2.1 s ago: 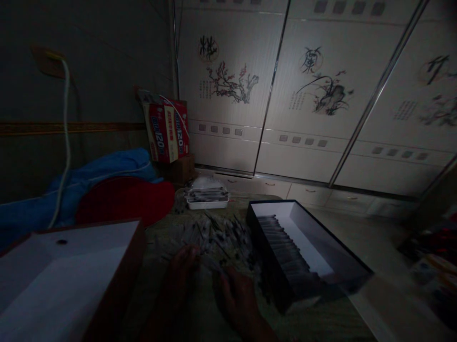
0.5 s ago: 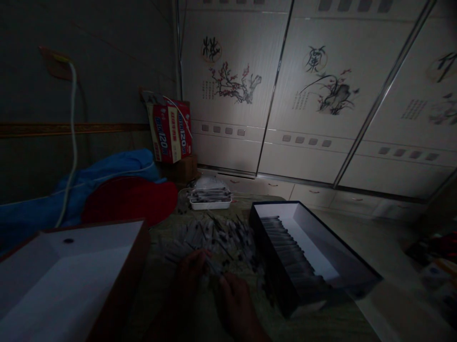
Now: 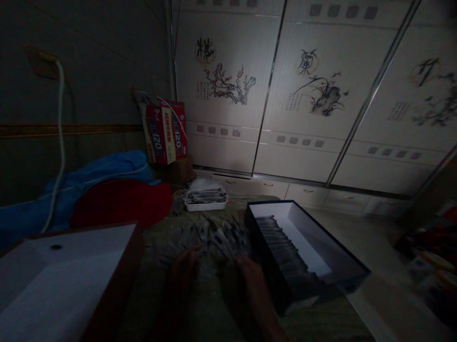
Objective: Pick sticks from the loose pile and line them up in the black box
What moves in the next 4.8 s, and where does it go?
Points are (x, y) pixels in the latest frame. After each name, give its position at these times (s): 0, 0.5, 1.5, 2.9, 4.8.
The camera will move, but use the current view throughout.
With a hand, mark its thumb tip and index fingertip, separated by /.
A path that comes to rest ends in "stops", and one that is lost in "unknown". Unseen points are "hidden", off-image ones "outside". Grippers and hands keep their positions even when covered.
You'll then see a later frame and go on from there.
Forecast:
dark stick in clear sleeve: (233, 249) (286, 241) (285, 249) hidden hidden
left hand: (195, 250)/(201, 248) (199, 258)/(204, 257) (194, 255)/(200, 255) (185, 256)/(191, 253) (189, 256)/(189, 254)
right hand: (239, 257)/(232, 268) (303, 241)/(299, 247) (301, 257)/(295, 262) (215, 265)/(212, 264) (237, 274)/(232, 271)

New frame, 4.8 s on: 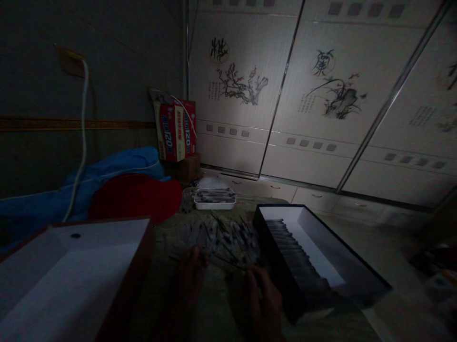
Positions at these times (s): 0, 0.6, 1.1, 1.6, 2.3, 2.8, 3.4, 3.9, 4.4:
left hand: (200, 253)/(200, 251) (222, 261)/(223, 261) (207, 257)/(206, 252) (213, 255)/(212, 256) (224, 259)/(223, 261) stops
right hand: (249, 276)/(243, 272) (246, 276)/(237, 267) (238, 281)/(229, 280) (237, 281)/(232, 280) (238, 274)/(235, 273) (238, 273)/(235, 272) (241, 271)/(236, 282) (240, 274)/(234, 283) (238, 276)/(233, 277)

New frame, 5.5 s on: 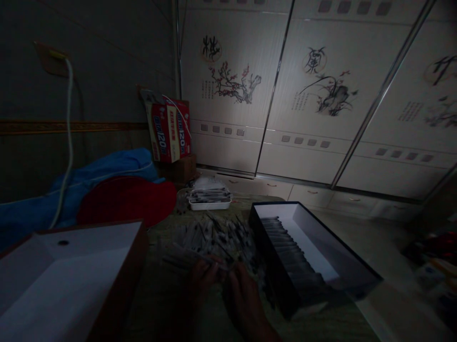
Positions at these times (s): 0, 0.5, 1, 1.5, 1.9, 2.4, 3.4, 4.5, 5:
dark stick in clear sleeve: (228, 256) (228, 260) (239, 253) (243, 250) (240, 250) (215, 268) (215, 271) (271, 228) (294, 253)
left hand: (220, 262)/(219, 264) (221, 263)/(220, 265) (213, 257)/(216, 256) (214, 247)/(217, 243) (216, 246)/(216, 245) (199, 249)/(201, 249) (207, 252)/(213, 257) (208, 255)/(210, 250) (203, 252)/(206, 250)
right hand: (232, 274)/(228, 280) (233, 275)/(226, 280) (246, 270)/(242, 259) (243, 271)/(240, 262) (244, 270)/(240, 263) (226, 281)/(221, 287) (221, 287)/(216, 295) (283, 243)/(275, 240) (314, 260)/(309, 266)

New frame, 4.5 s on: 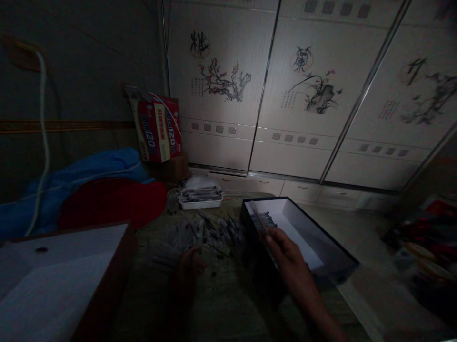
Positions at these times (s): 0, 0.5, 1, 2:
dark stick in clear sleeve: (258, 223) (282, 246) (278, 240) hidden
left hand: (197, 253)/(200, 249) (192, 251)/(196, 249) (190, 251)/(194, 249) (169, 252)/(175, 250)
right hand: (269, 237)/(262, 235) (300, 251)/(296, 258) (294, 240)/(287, 241) (211, 258)/(207, 256)

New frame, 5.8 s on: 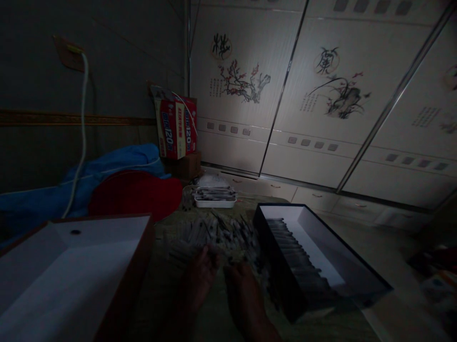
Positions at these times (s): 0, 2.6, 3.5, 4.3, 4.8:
left hand: (209, 251)/(208, 249) (226, 256)/(226, 259) stops
right hand: (235, 280)/(225, 278) (241, 275)/(238, 275) (240, 273)/(236, 272) (238, 280)/(236, 277) (241, 273)/(234, 272)

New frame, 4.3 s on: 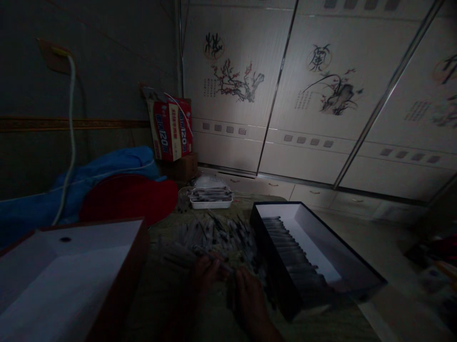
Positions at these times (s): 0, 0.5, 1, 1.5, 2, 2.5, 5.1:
dark stick in clear sleeve: (227, 266) (227, 265) (246, 252) (244, 255) (228, 265) (229, 263) hidden
right hand: (233, 281)/(232, 278) (236, 274)/(230, 274) (252, 264)/(250, 258) (248, 273)/(246, 265) (236, 278)/(233, 274) (238, 275)/(234, 277) unknown

